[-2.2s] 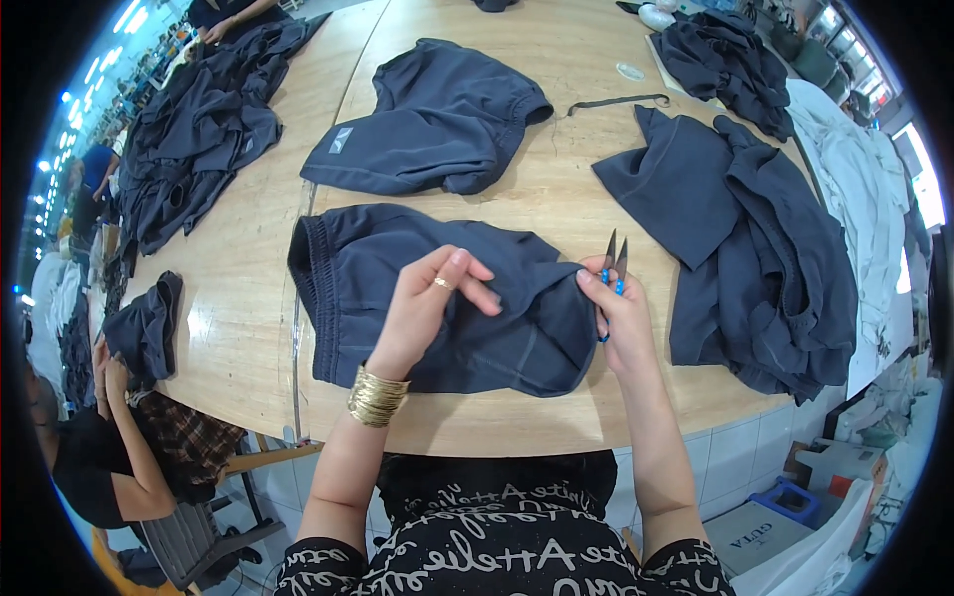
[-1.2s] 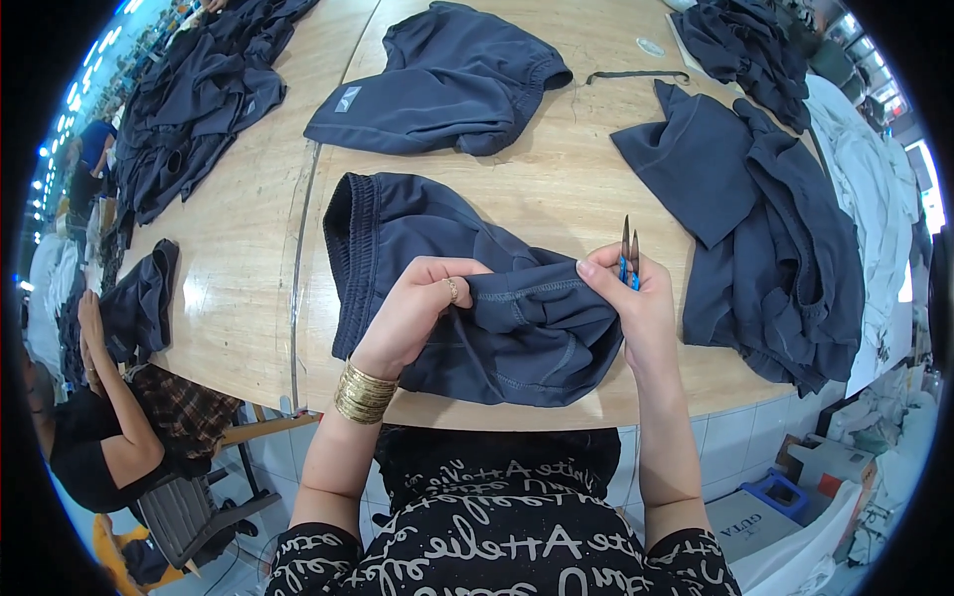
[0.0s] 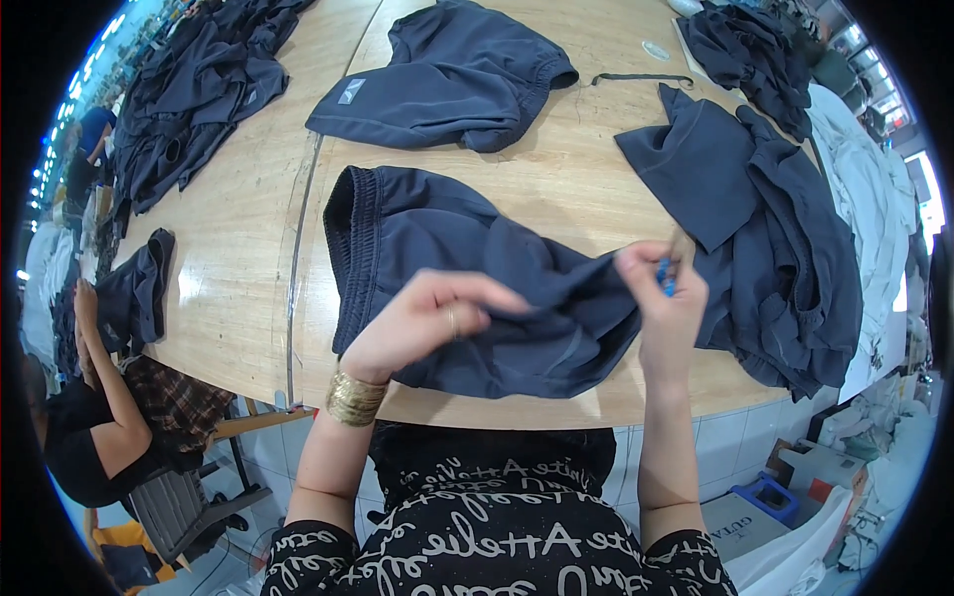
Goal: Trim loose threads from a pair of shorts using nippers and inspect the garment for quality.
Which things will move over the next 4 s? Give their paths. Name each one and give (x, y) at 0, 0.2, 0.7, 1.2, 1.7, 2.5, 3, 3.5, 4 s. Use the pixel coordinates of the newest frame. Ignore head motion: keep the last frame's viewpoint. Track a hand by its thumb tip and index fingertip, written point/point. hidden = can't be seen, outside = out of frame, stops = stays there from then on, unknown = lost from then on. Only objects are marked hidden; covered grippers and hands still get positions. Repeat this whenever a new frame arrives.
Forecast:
dark navy shorts: (477, 283) (474, 277) (455, 280) (464, 276) (456, 209) (492, 332) (486, 330) (490, 331) (472, 331)
blue-handled thread nippers: (668, 270) (735, 273) (644, 283) (678, 214) (742, 321) (659, 286) (566, 270) (539, 287) (530, 314)
left hand: (484, 330)/(520, 316) (389, 325)/(418, 317) (343, 293)/(344, 282) (372, 223)/(371, 219) (339, 319)/(339, 314) (363, 300)/(364, 287) (471, 255)/(472, 238) (469, 257)/(464, 241) (275, 348)/(274, 348)
right hand: (625, 252)/(628, 257) (705, 244)/(702, 240) (616, 277)/(629, 255) (647, 216)/(647, 195) (714, 313)/(709, 301) (637, 282)/(653, 281) (534, 262)/(539, 253) (527, 282)/(527, 263) (498, 310)/(491, 295)

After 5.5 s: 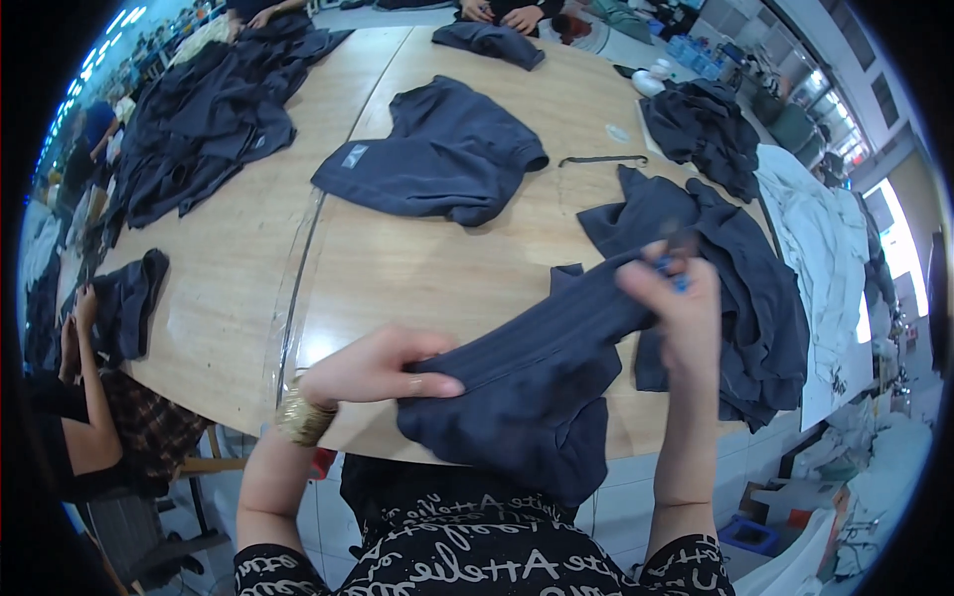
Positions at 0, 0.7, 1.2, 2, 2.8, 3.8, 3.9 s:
dark navy shorts: (529, 384) (524, 377) (513, 338) (451, 282) (454, 282) (455, 291) (456, 294)
blue-handled thread nippers: (675, 265) (755, 287) (704, 227) (557, 381) (525, 401) (571, 378) (584, 362)
left hand: (451, 375)/(458, 363) (341, 327)/(337, 345) (382, 270)/(358, 266) (378, 390)/(391, 370) (410, 370)/(414, 366) (402, 388)/(410, 362) (395, 369)/(404, 346)
right hand: (629, 268)/(636, 269) (726, 282)/(732, 280) (687, 205)/(691, 208) (538, 372)/(532, 353) (520, 385)/(505, 363) (549, 385)/(545, 362) (547, 372)/(540, 350)

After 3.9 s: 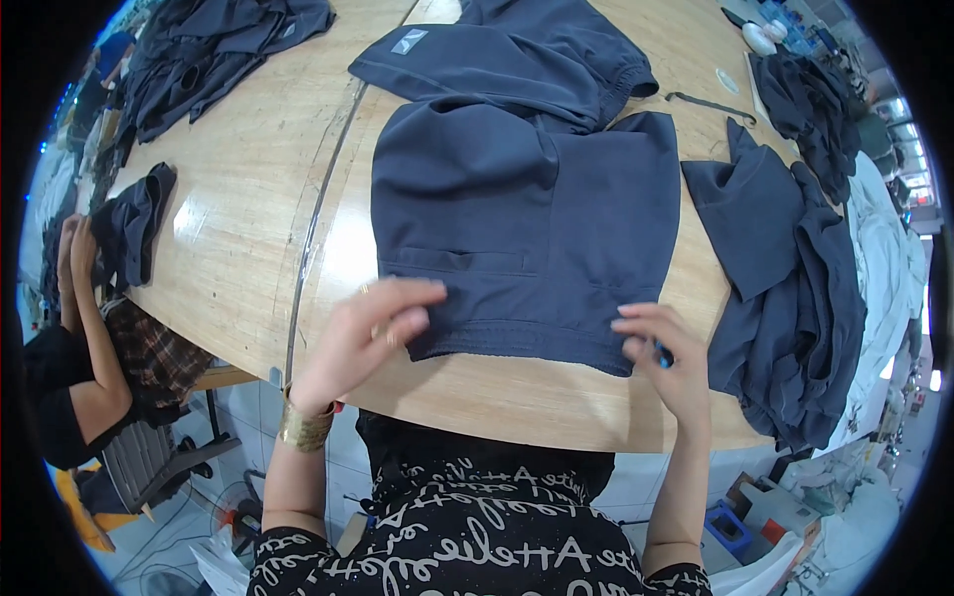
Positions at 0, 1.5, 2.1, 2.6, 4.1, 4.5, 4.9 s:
dark navy shorts: (525, 238) (502, 261) (513, 272) (525, 266) (481, 291) (540, 341) (613, 402)
blue-handled thread nippers: (660, 353) (512, 410) (616, 279) (594, 355) (551, 453) (782, 385) (714, 411)
left hand: (433, 328)/(448, 297) (424, 355)/(422, 291) (478, 274)/(491, 268) (453, 259)/(475, 245) unknown
right hand: (615, 353)/(614, 326) (512, 392)/(494, 358) (581, 259)/(584, 227) (580, 341)/(552, 300) (533, 434)/(520, 427) (767, 347)/(765, 317) (681, 402)/(679, 379)

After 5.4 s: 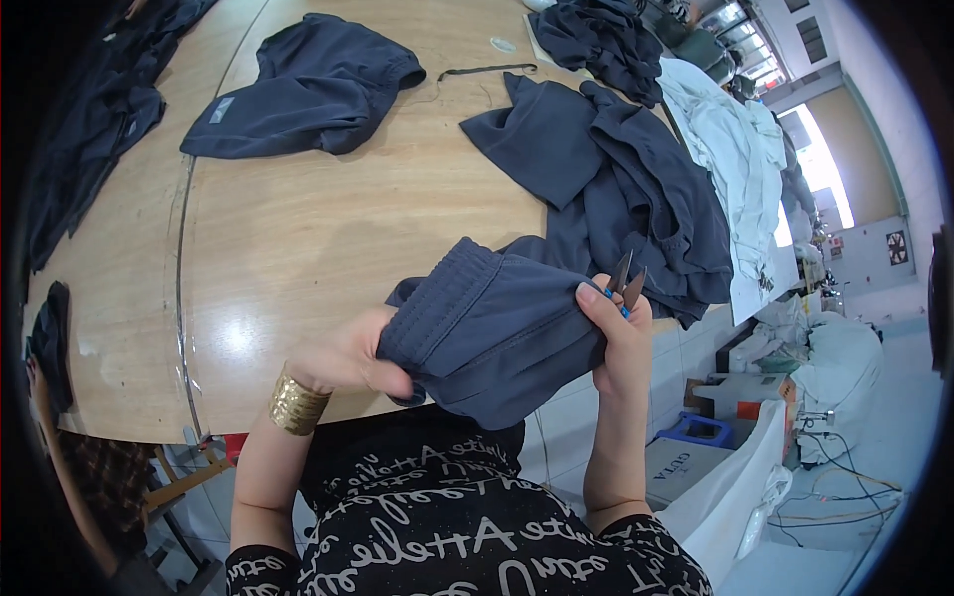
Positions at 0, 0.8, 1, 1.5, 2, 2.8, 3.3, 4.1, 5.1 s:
dark navy shorts: (495, 331) (473, 323) (471, 322) (465, 311) (443, 311) (426, 334) (425, 324) (422, 319) (392, 288)
blue-handled thread nippers: (620, 294) (617, 279) (617, 276) (582, 275) (537, 271) (517, 305) (534, 293) (558, 265) (588, 169)
left hand: (406, 371)/(445, 325) (412, 379)/(433, 294) (411, 380)/(432, 297) (419, 321)/(401, 256) (420, 331)/(412, 309) (405, 310)/(409, 317) (380, 289)/(367, 259) (355, 290)/(372, 284) (262, 265)/(264, 271)
right hand: (576, 286)/(583, 311) (580, 266)/(588, 287) (580, 262)/(583, 277) (549, 266)/(548, 263) (495, 255)/(502, 280) (467, 318)/(476, 306) (481, 310)/(480, 297) (509, 284)/(507, 234) (546, 183)/(542, 159)

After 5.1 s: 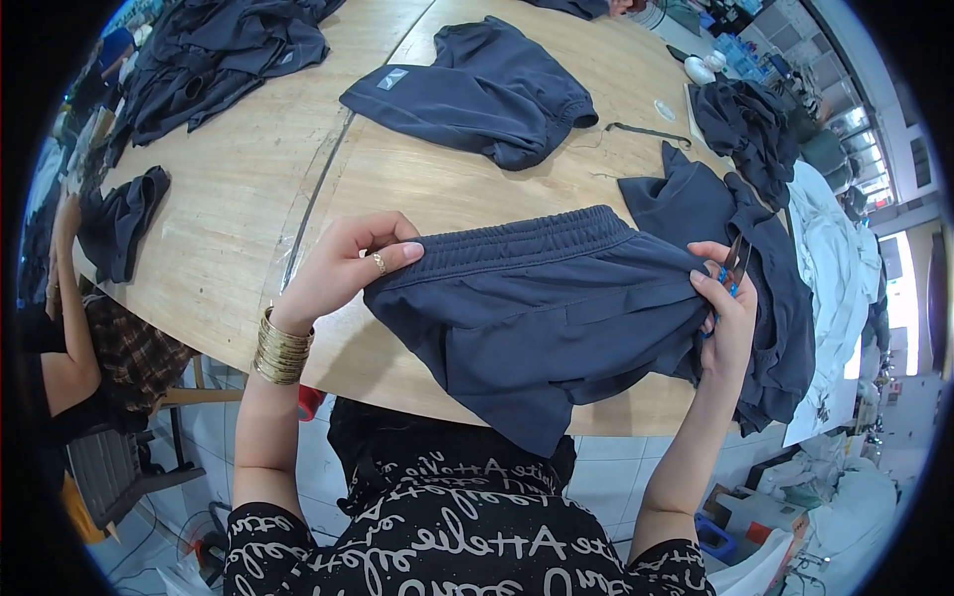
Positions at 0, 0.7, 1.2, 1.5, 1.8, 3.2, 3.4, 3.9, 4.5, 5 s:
dark navy shorts: (537, 320) (553, 275) (604, 179) (593, 163) (608, 49) (523, 188) (521, 180) (499, 190) (488, 195) (488, 195)
blue-handled thread nippers: (730, 271) (802, 236) (859, 205) (851, 162) (863, 169) (639, 216) (636, 200) (614, 307) hidden hidden
left hand: (417, 250)/(414, 256) (422, 140)/(398, 157) outside outside outside (466, 153)/(464, 148) (453, 138)/(451, 134) (353, 272)/(344, 251) (323, 286)/(311, 260) (328, 284)/(314, 255)
right hand: (693, 272)/(694, 248) (775, 296)/(757, 255) (848, 235)/(826, 192) (834, 187)/(816, 156) (831, 145)/(844, 127) (617, 212)/(630, 208) (612, 194)/(627, 190) (584, 300)/(589, 306) (586, 343)/(585, 362) (565, 322)/(571, 342)

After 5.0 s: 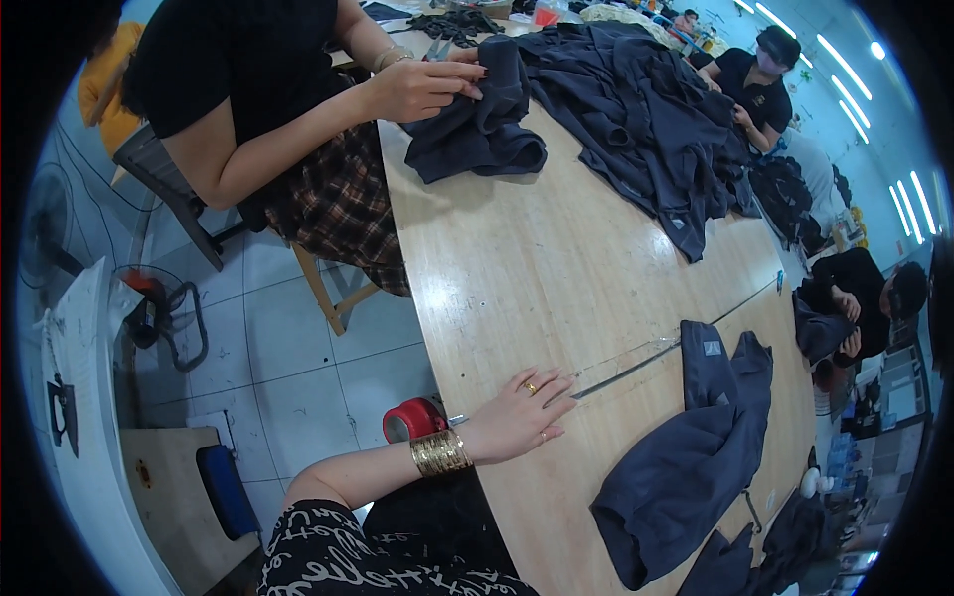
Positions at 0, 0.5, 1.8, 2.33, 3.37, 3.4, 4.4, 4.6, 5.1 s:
dark navy shorts: (678, 484) (678, 484) (678, 484) (678, 484) (632, 521) (634, 524) (624, 528) (612, 522) (628, 521)
blue-handled thread nippers: hidden hidden hidden outside (707, 541) (713, 553) outside (664, 594) (663, 595)
right hand: (618, 578)/(606, 589) (614, 571)/(604, 584) outside outside (709, 527)/(705, 529) (717, 536)/(710, 537) outside/(670, 595) (658, 589)/(672, 585) (664, 581)/(670, 578)

